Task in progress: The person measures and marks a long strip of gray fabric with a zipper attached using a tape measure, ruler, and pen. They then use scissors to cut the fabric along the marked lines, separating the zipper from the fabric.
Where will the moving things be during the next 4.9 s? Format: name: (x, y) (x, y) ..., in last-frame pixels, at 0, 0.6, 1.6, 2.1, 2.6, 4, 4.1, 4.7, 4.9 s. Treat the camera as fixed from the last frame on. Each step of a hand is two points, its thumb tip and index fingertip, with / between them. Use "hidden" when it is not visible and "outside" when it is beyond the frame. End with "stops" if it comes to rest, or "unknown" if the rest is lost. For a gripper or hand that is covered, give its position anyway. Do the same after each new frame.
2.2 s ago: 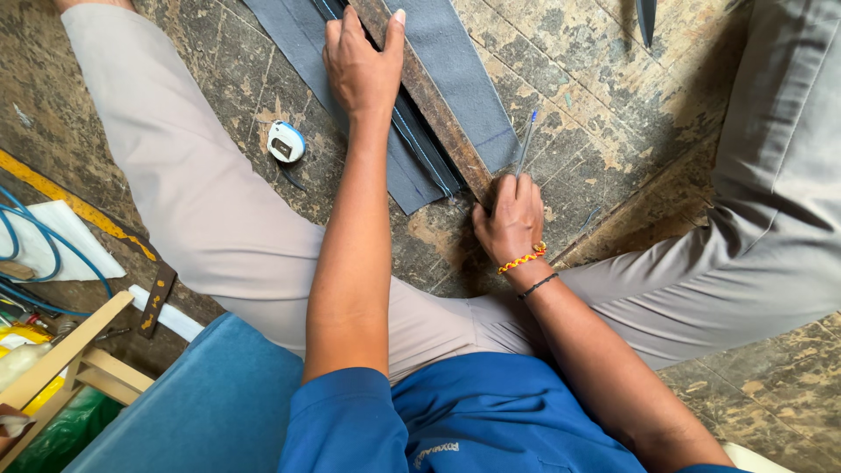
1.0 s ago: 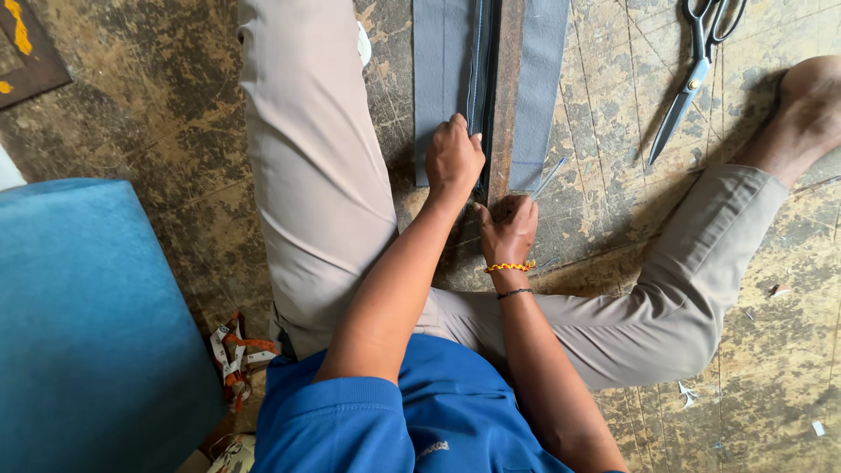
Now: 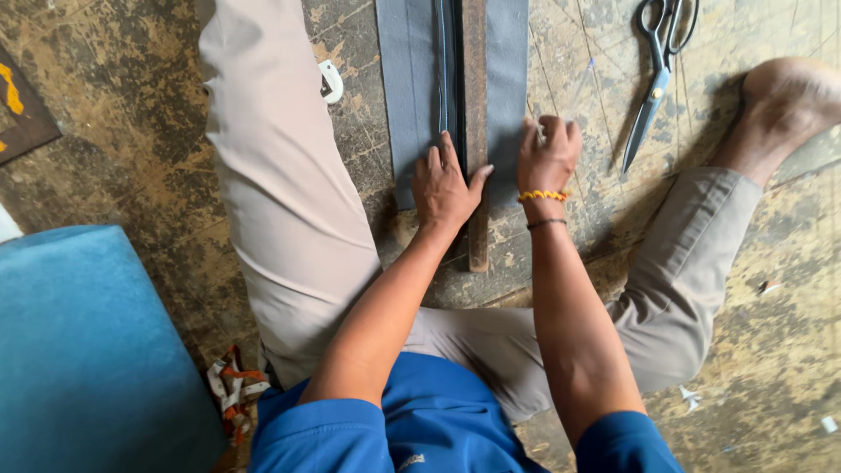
long rusty metal ruler: (476, 105) (478, 93) (473, 48) (470, 32) (466, 43) (463, 53) (463, 54) (463, 36) (463, 16)
blue ballpoint pen: (573, 105) (578, 90) (572, 89) (595, 60) outside outside outside (529, 29) (490, 33)
gray fabric strip with zipper: (453, 85) (453, 85) (453, 85) (453, 85) (453, 85) (453, 85) (453, 85) (453, 85) outside
left hand: (485, 166)/(439, 130) (490, 172)/(448, 128) (486, 156)/(444, 115) outside (452, 5)/outside (450, 5)/outside (450, 2)/outside (427, 17)/outside (422, 24)/outside
right hand: (527, 122)/(538, 125) (518, 108)/(536, 113) (520, 107)/(533, 113) (560, 63)/(602, 28) outside outside outside (506, 33)/(516, 14) (451, 53)/(479, 31)

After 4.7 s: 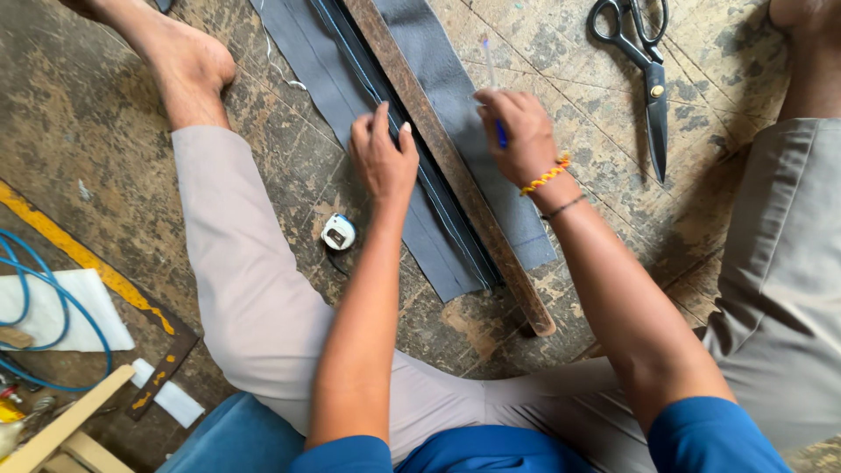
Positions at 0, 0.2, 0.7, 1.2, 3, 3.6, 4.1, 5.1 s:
long rusty metal ruler: (436, 142) (429, 126) (429, 126) (428, 125) (459, 167) (474, 192) (477, 203) (473, 205)
blue ballpoint pen: (495, 102) (464, 118) (460, 120) (460, 119) (425, 51) (506, 200) (562, 249) (598, 311)
gray fabric strip with zipper: (414, 131) (397, 120) (403, 132) (406, 133) (432, 170) stops
left hand: (406, 125)/(380, 101) (406, 130)/(374, 111) (402, 129)/(382, 118) (399, 134)/(410, 126) (446, 146)/(418, 88) (442, 138)/(418, 90) (483, 209)/(458, 165) (513, 282)/(481, 226)
right hand: (475, 117)/(476, 98) (436, 154)/(451, 126) (431, 161)/(444, 135) (432, 161)/(445, 134) (424, 79)/(417, 60) (498, 200)/(493, 185) (545, 241)/(541, 224) (563, 295)/(559, 275)

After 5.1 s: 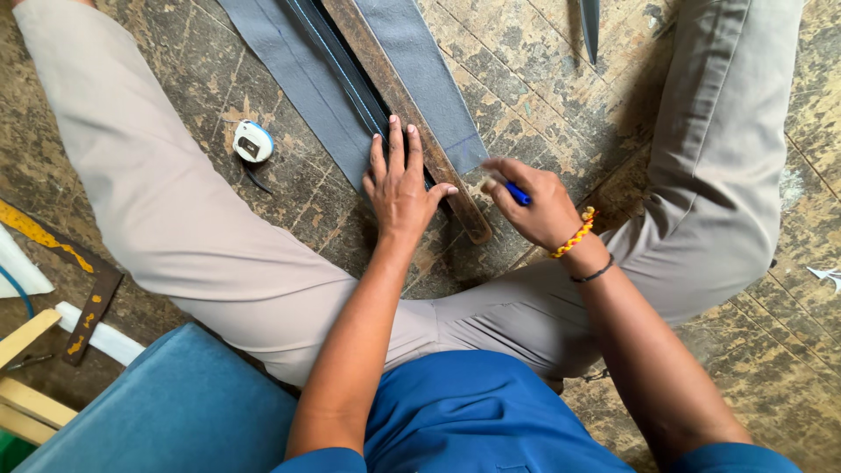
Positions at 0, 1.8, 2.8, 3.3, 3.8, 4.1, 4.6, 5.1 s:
long rusty metal ruler: (398, 102) hidden (464, 11) stops
blue ballpoint pen: (509, 187) hidden outside stops
black-handled tailor's scissors: (590, 26) (590, 26) (531, 65) (443, 154) (477, 151) (502, 175) (506, 284) (485, 237)
gray fabric strip with zipper: (361, 85) (356, 75) (296, 60) (296, 60) (296, 60) (296, 60) (326, 120) (312, 137)
left hand: (449, 190)/(411, 129) (410, 201)/(411, 205) (461, 98)/(475, 47) (453, 128)/(460, 144) (454, 120)/(466, 144) (437, 170)/(415, 147) (431, 199)/(430, 198) (434, 200)/(439, 191)

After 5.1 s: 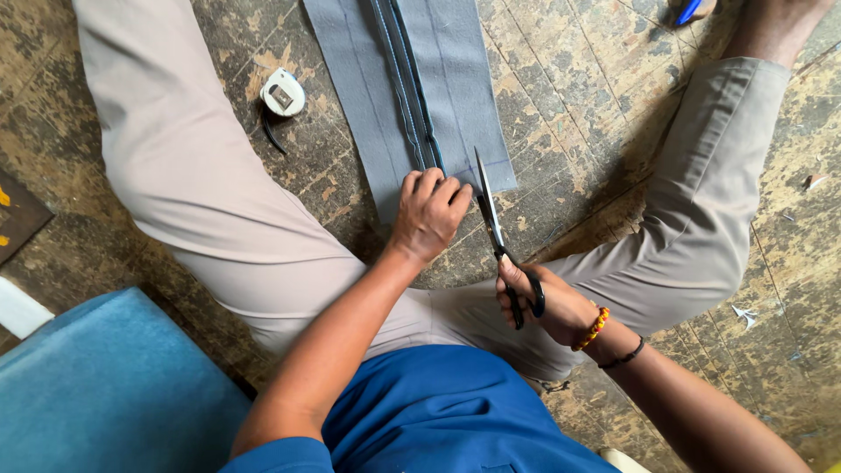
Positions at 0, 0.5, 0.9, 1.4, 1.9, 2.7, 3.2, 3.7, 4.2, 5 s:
black-handled tailor's scissors: (497, 239) (496, 242) (498, 240) (499, 243) (495, 221) (495, 219) (495, 213) (490, 193) (491, 197) (485, 170)
gray fabric strip with zipper: (410, 92) (413, 102) (413, 103) (410, 101) (402, 92) (398, 92) (394, 86) (389, 85) (391, 84) (390, 69)
right hand: (506, 259)/(501, 294) (500, 266)/(501, 296) (501, 270)/(505, 291) (498, 278)/(508, 299) (494, 251)/(498, 271) (492, 249)/(498, 268) (492, 248)/(500, 267) (490, 227)/(495, 245) (486, 231)/(499, 247) (486, 201)/(491, 221)

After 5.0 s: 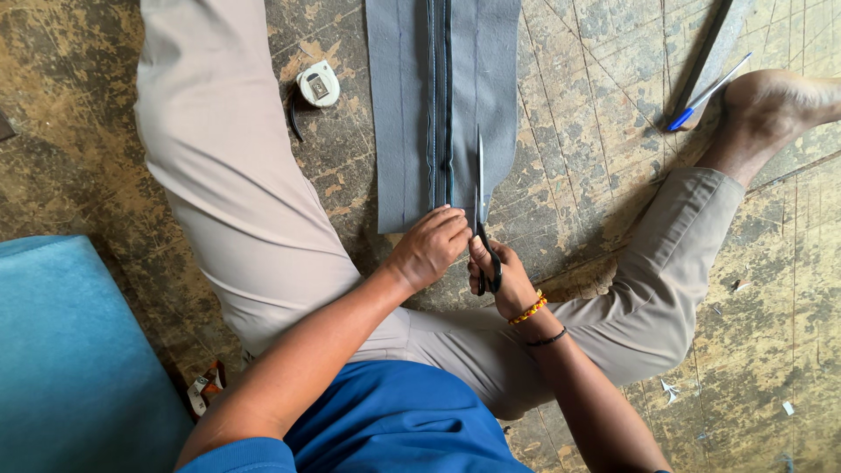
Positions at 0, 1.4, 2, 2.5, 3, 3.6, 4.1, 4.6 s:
black-handled tailor's scissors: (480, 213) (472, 179) (467, 166) (469, 153) (471, 138) (469, 106) (470, 79) (469, 56)
gray fabric strip with zipper: (440, 102) (435, 90) (430, 77) (429, 72) (429, 70) (427, 56) (426, 47) (424, 44)
left hand: (459, 236)/(466, 228) (443, 232)/(444, 237) (437, 231)/(441, 237) (442, 236)/(450, 226) (459, 266)/(471, 226) (459, 278)/(471, 227) stops
right hand: (476, 241)/(474, 261) (466, 210)/(463, 228) (456, 194)/(457, 215) (455, 182)/(460, 204) (461, 170)/(463, 195) (460, 141)/(459, 165) (459, 113)/(461, 139) (456, 87)/(464, 119)

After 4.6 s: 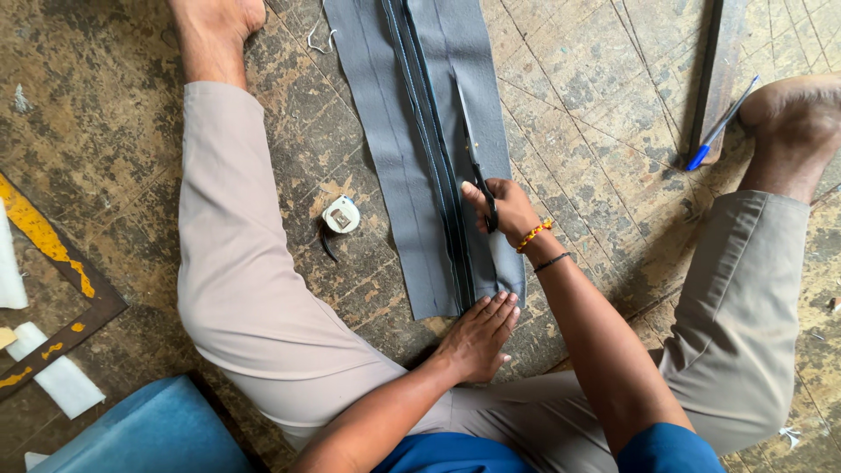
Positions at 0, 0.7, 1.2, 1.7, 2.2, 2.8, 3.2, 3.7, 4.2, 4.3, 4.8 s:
black-handled tailor's scissors: (473, 152) (465, 127) (460, 98) (454, 76) (451, 65) (446, 48) (452, 60) (583, 179) (500, 318) (486, 329) (456, 309)
gray fabric strip with zipper: (431, 145) (427, 142) (425, 142) (427, 136) (426, 137) (430, 136) (428, 126) (432, 150) (448, 164) stops
left hand: (508, 358)/(515, 307) (506, 360)/(513, 308) (507, 359)/(513, 309) (506, 359)/(514, 309) (505, 359)/(514, 310) (507, 360)/(515, 309) (508, 352)/(512, 316) (445, 95)/(414, 47) unknown
right hand: (466, 184)/(481, 206) (458, 153)/(472, 179) (452, 123)/(465, 153) (446, 100)/(464, 132) (440, 90)/(459, 121) (433, 70)/(450, 102) (442, 91)/(460, 120) (570, 218)/(579, 237) (500, 374)/(500, 369) (493, 383)/(491, 384) (453, 344)/(462, 359)

